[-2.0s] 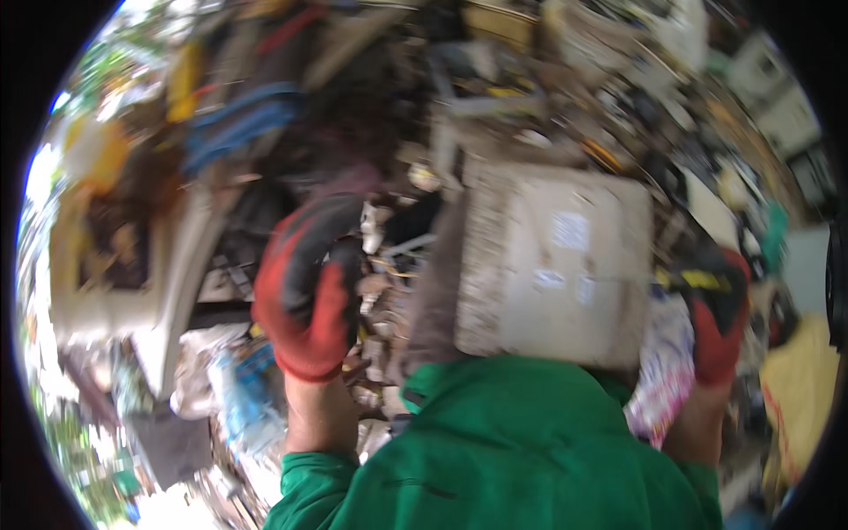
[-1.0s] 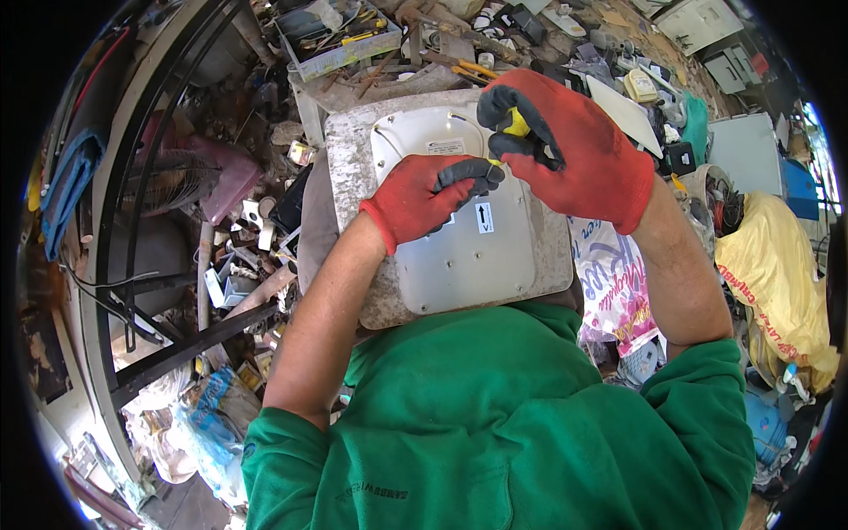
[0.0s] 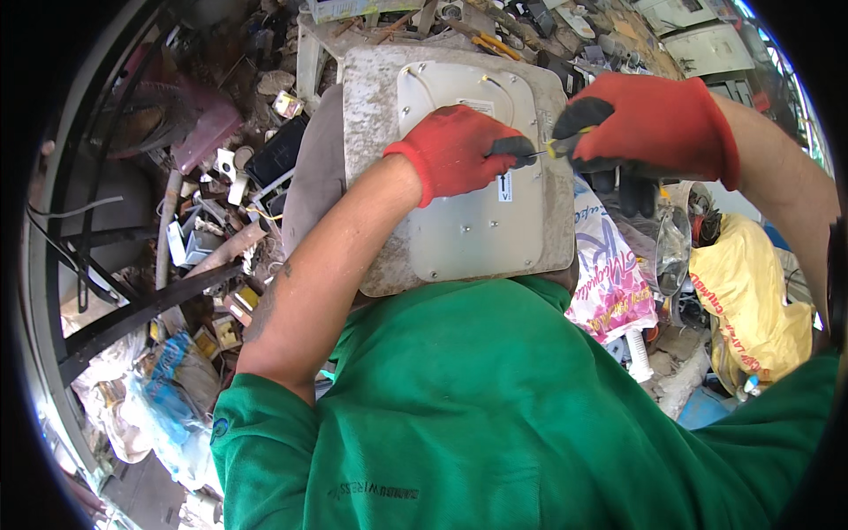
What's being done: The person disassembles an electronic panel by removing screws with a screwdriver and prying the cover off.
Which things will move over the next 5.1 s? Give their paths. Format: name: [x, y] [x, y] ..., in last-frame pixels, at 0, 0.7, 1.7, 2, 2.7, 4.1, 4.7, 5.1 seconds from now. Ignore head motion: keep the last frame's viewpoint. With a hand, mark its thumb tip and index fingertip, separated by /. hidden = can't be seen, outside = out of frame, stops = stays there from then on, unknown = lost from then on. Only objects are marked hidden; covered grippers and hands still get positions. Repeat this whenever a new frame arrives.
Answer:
yellow and black screwdriver: [556, 147] [586, 163] [571, 148] [577, 147] hidden hidden hidden [575, 134]
square grey electronic panel: [460, 172] [476, 165] [467, 173] [466, 173] [472, 186] [467, 188] [470, 184] [471, 182]
left hand: [504, 160]/[519, 154] [537, 162]/[554, 161] [519, 158]/[536, 150] [521, 157]/[530, 149] [557, 150]/[567, 141] [557, 150]/[562, 131] [563, 149]/[560, 132] [579, 155]/[574, 136]
right hand: [593, 164]/[574, 142] [599, 174]/[601, 160] [632, 163]/[594, 132] [632, 165]/[594, 116] unknown

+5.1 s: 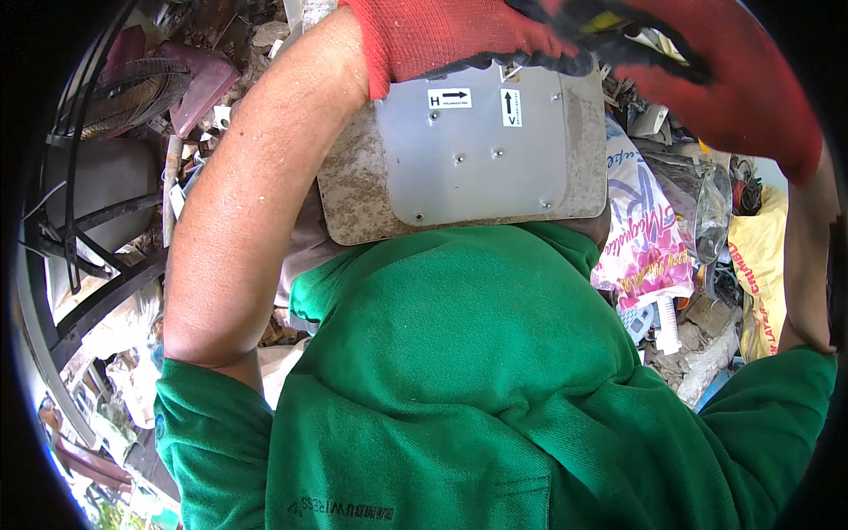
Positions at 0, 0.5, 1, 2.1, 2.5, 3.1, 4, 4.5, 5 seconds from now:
yellow and black screwdriver: [594, 24] [596, 9] outside [648, 26] [606, 79] [577, 58] [556, 53] stops
square grey electronic panel: [464, 98] [464, 99] [468, 100] [458, 97] [468, 79] [443, 82] [460, 78] [466, 73] [473, 72]
left hand: [604, 53]/[596, 35] [572, 46]/[584, 35] [611, 65]/[610, 15] [503, 95]/[495, 77] [468, 92]/[457, 52] unknown
right hand: [649, 73]/[585, 29] [603, 27]/outside [609, 44]/outside [683, 102]/[670, 40] [629, 117]/[638, 92] [566, 100]/[596, 66] [531, 153]/[519, 150] [525, 142]/[508, 140] [516, 144]/[502, 144]

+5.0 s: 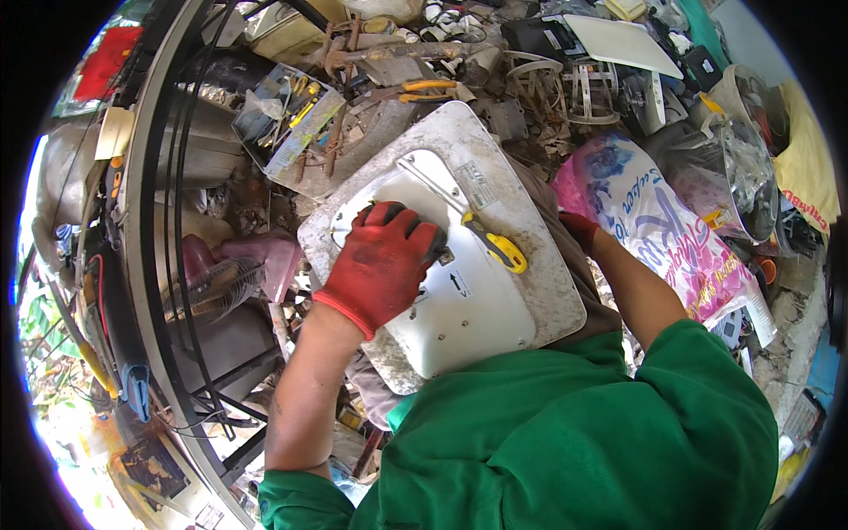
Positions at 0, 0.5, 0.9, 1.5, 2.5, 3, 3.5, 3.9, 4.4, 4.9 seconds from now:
yellow and black screwdriver: [473, 221] [473, 221] [473, 221] [473, 221] [476, 220] [497, 219] [504, 236] [375, 446] [306, 448] [315, 452]
square grey electronic panel: [441, 248] [443, 257] [447, 257] [451, 244] [428, 266] [423, 277] [409, 292] [365, 365] [420, 386] [427, 378]
left hand: [419, 268]/[425, 233] [404, 264]/[408, 231] [403, 266]/[404, 245] [414, 265]/[420, 244] [403, 269]/[383, 250] [384, 281]/[371, 263] [312, 335]/[309, 323] [338, 383]/[343, 359] [369, 387]/[368, 374] [382, 382]/[365, 357]
right hand: [548, 217]/[538, 221] [536, 223]/[535, 212] [537, 249]/[544, 219] [536, 250]/[543, 232] [503, 236]/[501, 189] [530, 232]/[523, 192] [548, 253]/[543, 209] [471, 383]/[418, 384] [329, 404]/[287, 413] [339, 408]/[296, 420]

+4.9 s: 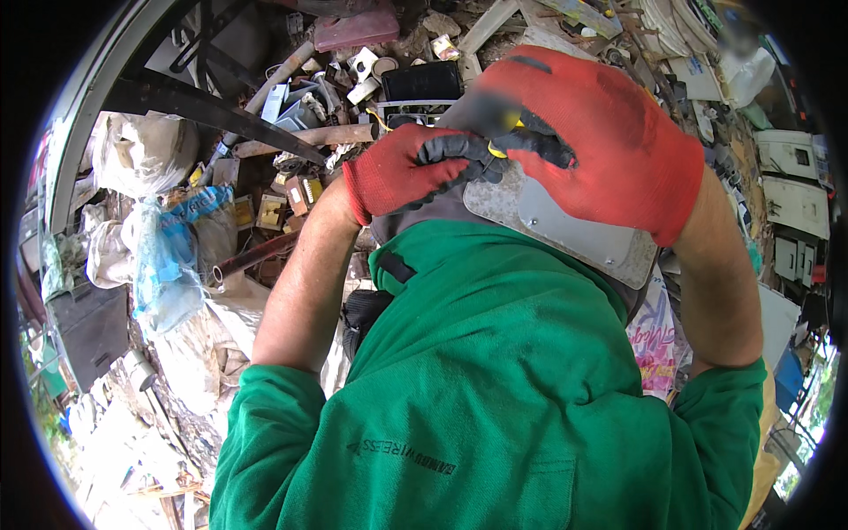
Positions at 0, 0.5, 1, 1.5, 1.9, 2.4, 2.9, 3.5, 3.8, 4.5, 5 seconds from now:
square grey electronic panel: [563, 223] [570, 211] [571, 157] [582, 163] [582, 115] [575, 70] [589, 265] hidden hidden [606, 83] [605, 86]
left hand: [464, 184]/[465, 148] [467, 176]/[462, 145] [461, 179]/[480, 152] [466, 190]/[484, 155] [477, 201]/[493, 161] [463, 186]/[475, 150] [455, 197]/[470, 151] [431, 194]/[448, 153] [459, 196]/[466, 139] [434, 196]/[440, 143] [435, 199]/[440, 137]
right hand: [520, 146]/[481, 88] [518, 135]/[484, 71] [525, 189]/[481, 155] [519, 192]/[500, 173] [507, 223]/[469, 215] [497, 200]/[448, 191] [523, 196]/[486, 170] [503, 194]/[475, 173] [516, 187]/[496, 160] [489, 205]/[463, 181] [491, 205]/[462, 178]

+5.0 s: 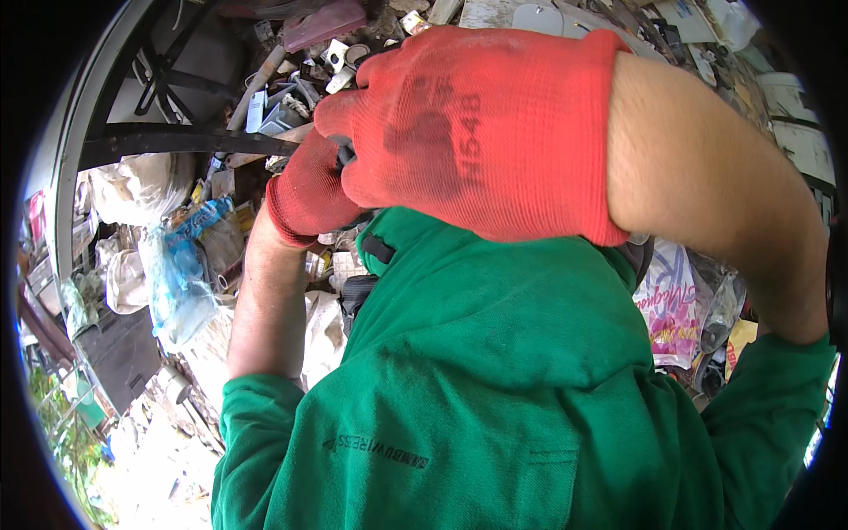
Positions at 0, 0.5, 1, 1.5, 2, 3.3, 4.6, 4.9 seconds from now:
yellow and black screwdriver: hidden hidden hidden [496, 106] [586, 158] [650, 136] [635, 146] [632, 145]
square grey electronic panel: [543, 20] [552, 15] [559, 12] [540, 113] [554, 109] [540, 115] [546, 119] [551, 107]
left hand: [398, 177]/[390, 114] [415, 193]/[417, 154] [410, 184]/[417, 154] [423, 167]/[421, 147] [417, 159]/[414, 146] [401, 159]/[381, 154] [420, 165]/[394, 159] [431, 169]/[411, 157]
right hand: [425, 174]/[391, 152] [434, 177]/[397, 157] [460, 186]/[396, 147] [584, 114]/[567, 110] [622, 179]/[625, 170] [671, 172]/[677, 148] [656, 168]/[657, 147] [660, 168]/[657, 144]

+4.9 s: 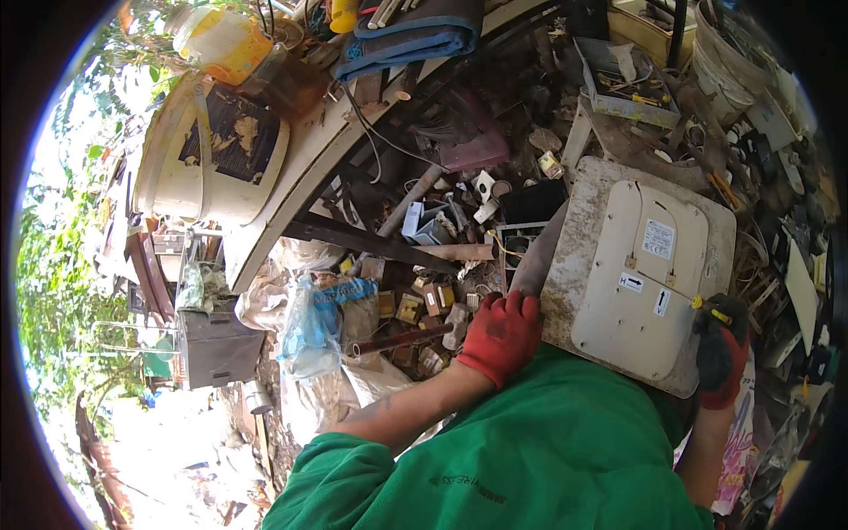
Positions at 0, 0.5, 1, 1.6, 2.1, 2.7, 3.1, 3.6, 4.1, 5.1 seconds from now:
yellow and black screwdriver: [700, 305] [701, 302] [697, 298] [559, 306] [551, 313] [549, 323] [555, 343] [569, 365] [552, 347] [535, 368]
square grey electronic panel: [641, 272] [641, 272] [641, 272] [638, 261] [647, 268] [644, 253] [643, 252] [657, 258] [657, 247] [662, 240]
left hand: [539, 319]/[527, 307] [415, 221]/[412, 205] [292, 122]/[299, 110] [516, 300]/[538, 281] [534, 326]/[557, 311] [540, 329]/[560, 314] [543, 263]/[546, 237] [552, 327]/[579, 319] [550, 334]/[581, 327] [554, 342]/[576, 336]
right hand: [720, 324]/[721, 301] [725, 330]/[722, 304] [720, 322]/[719, 297] [598, 320]/[575, 278] [575, 320]/[551, 284] [578, 333]/[552, 302] [587, 365]/[568, 334] [601, 398]/[573, 366] [575, 372]/[567, 335] [561, 391]/[542, 386]

